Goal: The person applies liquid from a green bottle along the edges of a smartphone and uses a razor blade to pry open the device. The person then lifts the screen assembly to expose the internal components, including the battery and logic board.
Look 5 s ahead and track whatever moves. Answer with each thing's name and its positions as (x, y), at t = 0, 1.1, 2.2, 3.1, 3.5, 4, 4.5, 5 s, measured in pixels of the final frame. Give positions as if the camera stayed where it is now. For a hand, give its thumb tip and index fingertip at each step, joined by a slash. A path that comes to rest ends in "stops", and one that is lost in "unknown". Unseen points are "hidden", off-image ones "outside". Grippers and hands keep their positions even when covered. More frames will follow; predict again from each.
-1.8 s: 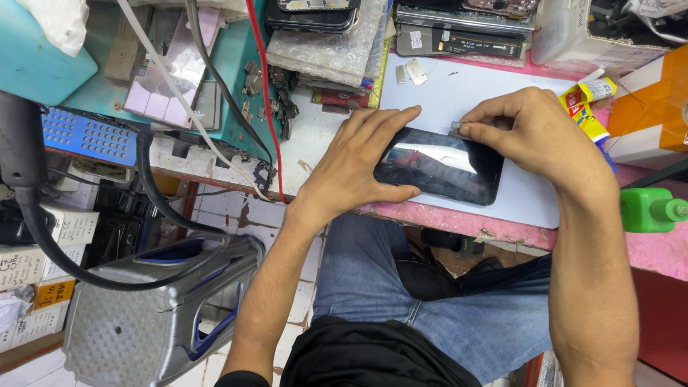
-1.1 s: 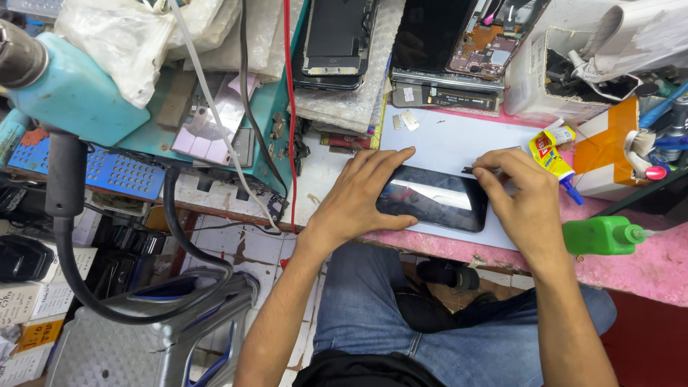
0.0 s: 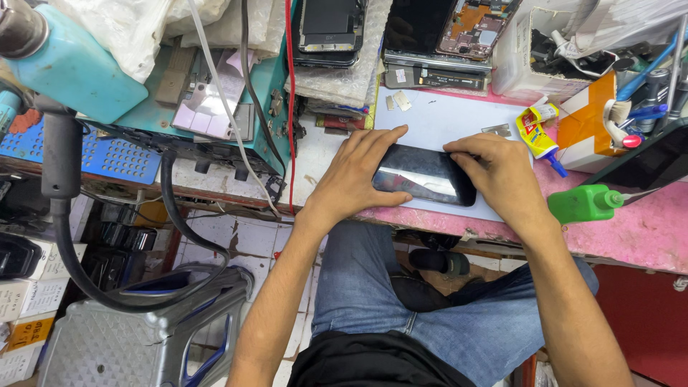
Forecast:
left hand: (407, 201)/(404, 127) (405, 202)/(403, 131) (407, 203)/(405, 131) (439, 216)/(447, 143) (446, 212)/(443, 131) (444, 218)/(434, 124) stops
right hand: (457, 159)/(451, 145) (451, 160)/(446, 153) (451, 158)/(447, 151) (457, 145)/(452, 135) (467, 153)/(458, 141) stops

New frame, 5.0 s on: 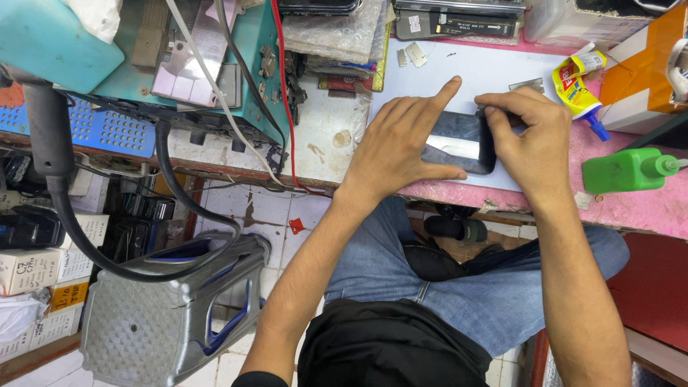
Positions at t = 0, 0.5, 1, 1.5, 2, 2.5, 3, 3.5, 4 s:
green squeeze bottle: (626, 171) (626, 171) (626, 171) (626, 171) (626, 171) (576, 153) (557, 146) (616, 159) (618, 167)
right hand: (492, 109)/(482, 98) (491, 109)/(478, 102) (506, 115)/(497, 99) (501, 120)/(503, 107) (595, 198)/(675, 193) (569, 187)/(573, 153) (556, 180)/(547, 146) (593, 177)/(644, 158) (568, 192)/(613, 190)

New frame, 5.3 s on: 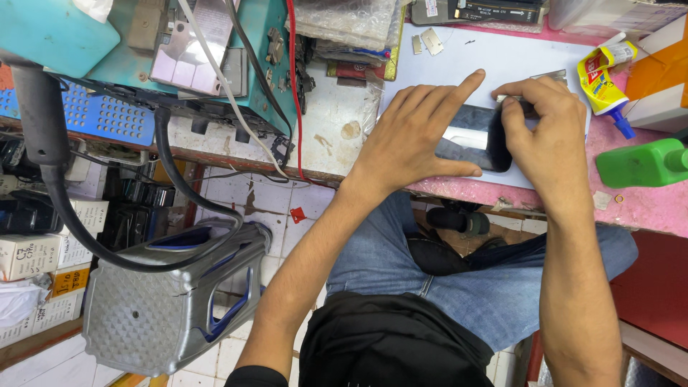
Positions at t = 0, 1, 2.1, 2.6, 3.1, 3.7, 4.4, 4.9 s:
black smartphone: (458, 135) (457, 143) (460, 152) (463, 156) (460, 160) (463, 164) (466, 154) (462, 152)
razor blade: (510, 99) (568, 89) (514, 79) (501, 83) (496, 87) (501, 86) (517, 79) (518, 81)
left hand: (480, 181)/(479, 73) (476, 141)/(475, 128) (455, 88)/(507, 111) (452, 92)/(494, 113) (459, 91)/(497, 113) (461, 86)/(516, 119) (453, 83)/(510, 103) (448, 84)/(505, 105)
right hand: (511, 104)/(500, 99) (565, 88)/(556, 83) (499, 83)/(503, 74) (498, 88)/(499, 80) (491, 90)/(493, 85) (492, 88)/(487, 91) (505, 78)/(501, 78) (506, 80)/(503, 71)

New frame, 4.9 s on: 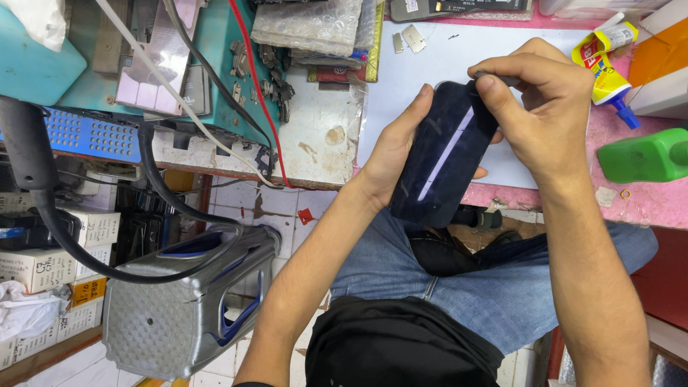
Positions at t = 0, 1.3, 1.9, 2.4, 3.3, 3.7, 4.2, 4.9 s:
left hand: (423, 85)/(487, 103) (423, 88)/(478, 109) (429, 87)/(492, 112) (418, 88)/(480, 101) (420, 86)/(485, 99) (418, 86)/(482, 99) (410, 82)/(469, 100) (415, 89)/(479, 102)
right hand: (479, 78)/(477, 69) (478, 91)/(475, 80) (476, 81)/(470, 84) (483, 78)/(479, 71) (482, 77)/(473, 80) (482, 81)/(477, 78) (479, 87)/(474, 77) (484, 83)/(476, 85)

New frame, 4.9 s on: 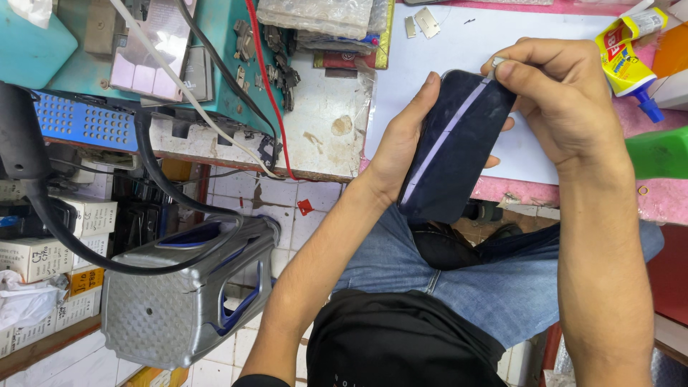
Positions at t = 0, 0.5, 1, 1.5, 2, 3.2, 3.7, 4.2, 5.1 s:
black smartphone: (456, 146) (458, 142) (458, 143) (455, 142) (455, 141) (455, 142) (449, 135) (440, 118) (466, 139)
razor blade: (500, 65) (505, 59) (526, 50) (526, 64) (526, 64) (526, 64) (530, 58) (496, 140) (495, 69)
left hand: (430, 76)/(496, 90) (429, 74)/(497, 88) (428, 74)/(496, 87) (422, 69)/(492, 79) (421, 70)/(490, 77) (422, 70)/(493, 78) (397, 66)/(479, 60) (372, 69)/(424, 32) (443, 177)/(431, 63)
right hand: (503, 69)/(494, 72) (505, 64)/(497, 68) (518, 48)/(527, 38) (617, 118)/(626, 102) outside (586, 172)/(599, 163) (524, 75)/(546, 53) (499, 147)/(501, 143) (496, 85)/(494, 60)

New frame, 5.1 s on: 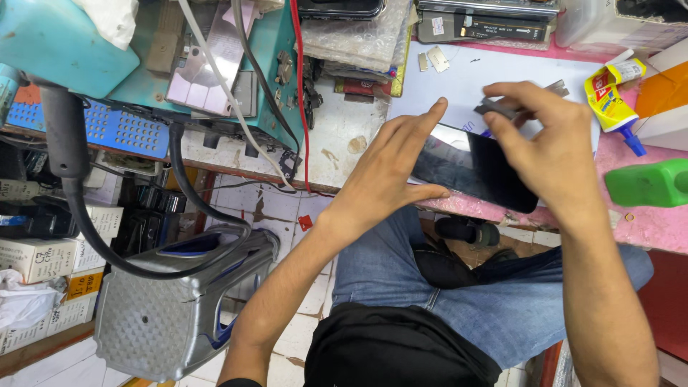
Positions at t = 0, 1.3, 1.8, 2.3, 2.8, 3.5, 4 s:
razor blade: (497, 109) (453, 121) (448, 125) (455, 129) stops
green squeeze bottle: (648, 184) (648, 184) (648, 184) (648, 184) (567, 189) (515, 162) (648, 187)
left hand: (447, 199)/(443, 100) (451, 202)/(418, 95) (449, 203)/(423, 96) (454, 205)/(424, 98) (456, 207)/(426, 100) (455, 209)/(426, 102) (455, 205)/(432, 96)
right hand: (496, 122)/(495, 101) (450, 125)/(449, 109) (455, 130)/(446, 118) (622, 217)/(650, 237) (552, 210)/(582, 191) (518, 189)/(502, 155) (622, 192)/(662, 189)

